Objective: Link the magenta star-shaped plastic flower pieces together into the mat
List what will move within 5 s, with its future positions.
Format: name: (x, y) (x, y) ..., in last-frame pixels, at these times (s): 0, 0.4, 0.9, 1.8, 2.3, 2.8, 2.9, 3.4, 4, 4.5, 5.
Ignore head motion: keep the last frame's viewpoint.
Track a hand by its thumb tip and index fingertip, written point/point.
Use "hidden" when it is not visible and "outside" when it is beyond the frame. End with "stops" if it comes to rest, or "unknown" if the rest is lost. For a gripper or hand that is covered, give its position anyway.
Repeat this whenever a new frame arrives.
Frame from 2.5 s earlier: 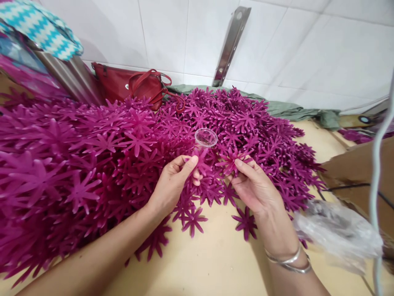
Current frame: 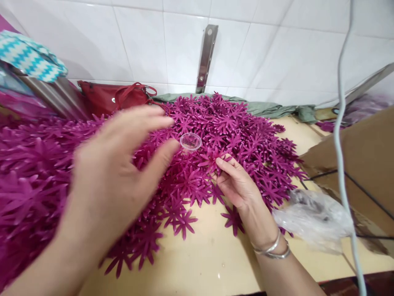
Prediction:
small stack of magenta flower pieces: (212, 160) (207, 164) (217, 161) (214, 168) (211, 169) (205, 169) (200, 173) (194, 171) (194, 177) (195, 175) (199, 171)
magenta star-shaped flower piece: hidden (203, 165) (198, 167) (183, 159) (179, 159) hidden hidden hidden hidden hidden hidden
left hand: (180, 156)/(177, 122) (200, 168)/(199, 162) (197, 167)/(192, 168) (179, 161)/(175, 162) (174, 163)/(172, 160) (146, 150)/(149, 125) (181, 171)/(183, 157) (188, 174)/(186, 171) (192, 174)/(188, 182) (191, 175)/(187, 182) (173, 164)/(166, 147)
right hand: (216, 160)/(224, 158) (213, 163)/(218, 158) (216, 159)/(221, 159) (209, 162)/(210, 163) (211, 160)/(209, 157) (201, 167)/(206, 171) (195, 173)/(201, 177) (198, 173)/(197, 170) (194, 174)/(199, 181) (198, 173)/(201, 174) (201, 169)/(204, 172)

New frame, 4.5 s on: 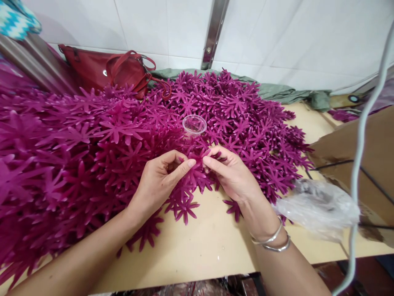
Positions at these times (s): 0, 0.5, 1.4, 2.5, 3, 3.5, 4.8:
left hand: (194, 160)/(190, 168) (175, 148)/(167, 127) (193, 165)/(193, 152) (177, 155)/(173, 153) (186, 169)/(193, 162) (188, 178)/(206, 167) unknown
right hand: (202, 159)/(205, 160) (207, 155)/(209, 158) (196, 163)/(197, 161) (202, 157)/(204, 151) unknown

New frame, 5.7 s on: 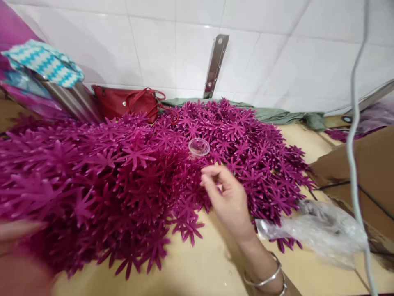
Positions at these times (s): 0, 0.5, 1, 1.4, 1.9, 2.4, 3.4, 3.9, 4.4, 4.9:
small stack of magenta flower pieces: hidden (194, 190) (185, 182) (184, 182) (186, 181) (183, 172) (175, 170) (200, 186) (196, 188) (222, 184)
right hand: (204, 177)/(202, 175) (201, 191)/(201, 193) (188, 188)/(189, 178) (191, 184)/(190, 184) (192, 156)/(193, 153) (184, 155)/(191, 160) (182, 198)/(173, 180) (201, 187)/(204, 178) (202, 192)/(201, 190) (226, 182)/(225, 184)

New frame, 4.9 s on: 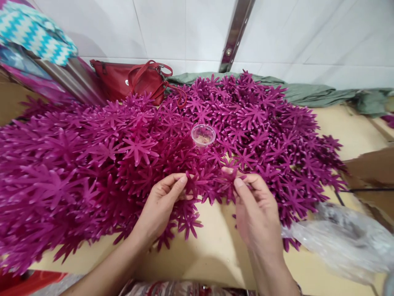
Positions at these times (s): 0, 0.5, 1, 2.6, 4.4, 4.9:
small stack of magenta flower pieces: (230, 181) (204, 188) (207, 188) (224, 177) (221, 186) (222, 187)
left hand: (188, 178)/(191, 179) (199, 186)/(195, 186) (205, 190)/(202, 184) unknown
right hand: (235, 179)/(234, 180) (219, 194)/(225, 193) (214, 188)/(214, 191) (226, 178)/(227, 172) (229, 181)/(224, 192) (236, 180)/(226, 176)

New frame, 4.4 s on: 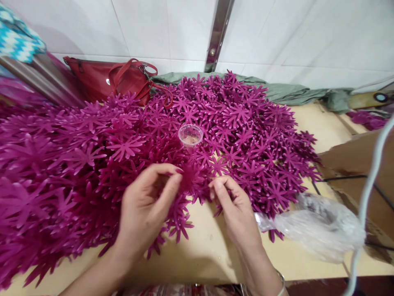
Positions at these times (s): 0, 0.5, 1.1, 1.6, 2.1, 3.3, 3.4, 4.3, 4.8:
magenta star-shaped flower piece: hidden hidden (196, 204) (219, 221) (205, 187) (193, 176) (195, 179) (184, 171) (188, 172)
left hand: (175, 178)/(175, 172) (198, 200)/(204, 184) (186, 193)/(192, 185) (205, 194)/(207, 191) (187, 186)/(193, 179) (191, 176)/(189, 178) (192, 177)/(191, 180) (180, 164)/(179, 169) (186, 169)/(184, 172)
right hand: (216, 181)/(212, 192) (222, 179)/(213, 175) (215, 205)/(215, 186) (171, 225)/(158, 214) (193, 210)/(195, 169) (194, 183)/(199, 171) (198, 180)/(199, 179) (221, 177)/(220, 179) (217, 170)/(224, 154)

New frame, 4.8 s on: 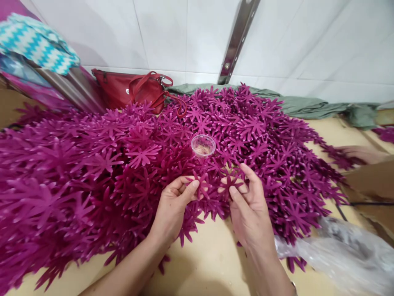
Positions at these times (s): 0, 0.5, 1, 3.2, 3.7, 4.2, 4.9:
magenta star-shaped flower piece: (201, 184) (208, 191) (209, 193) (225, 188) (217, 192) (213, 192) (227, 186)
left hand: (199, 181)/(196, 183) (213, 191)/(206, 193) (214, 195)/(203, 201) unknown
right hand: (231, 185)/(238, 167) (209, 197)/(211, 186) (208, 203)/(214, 182) (222, 191)/(224, 188) (216, 195)/(215, 201) (223, 189)/(220, 189) (224, 189)/(226, 185)

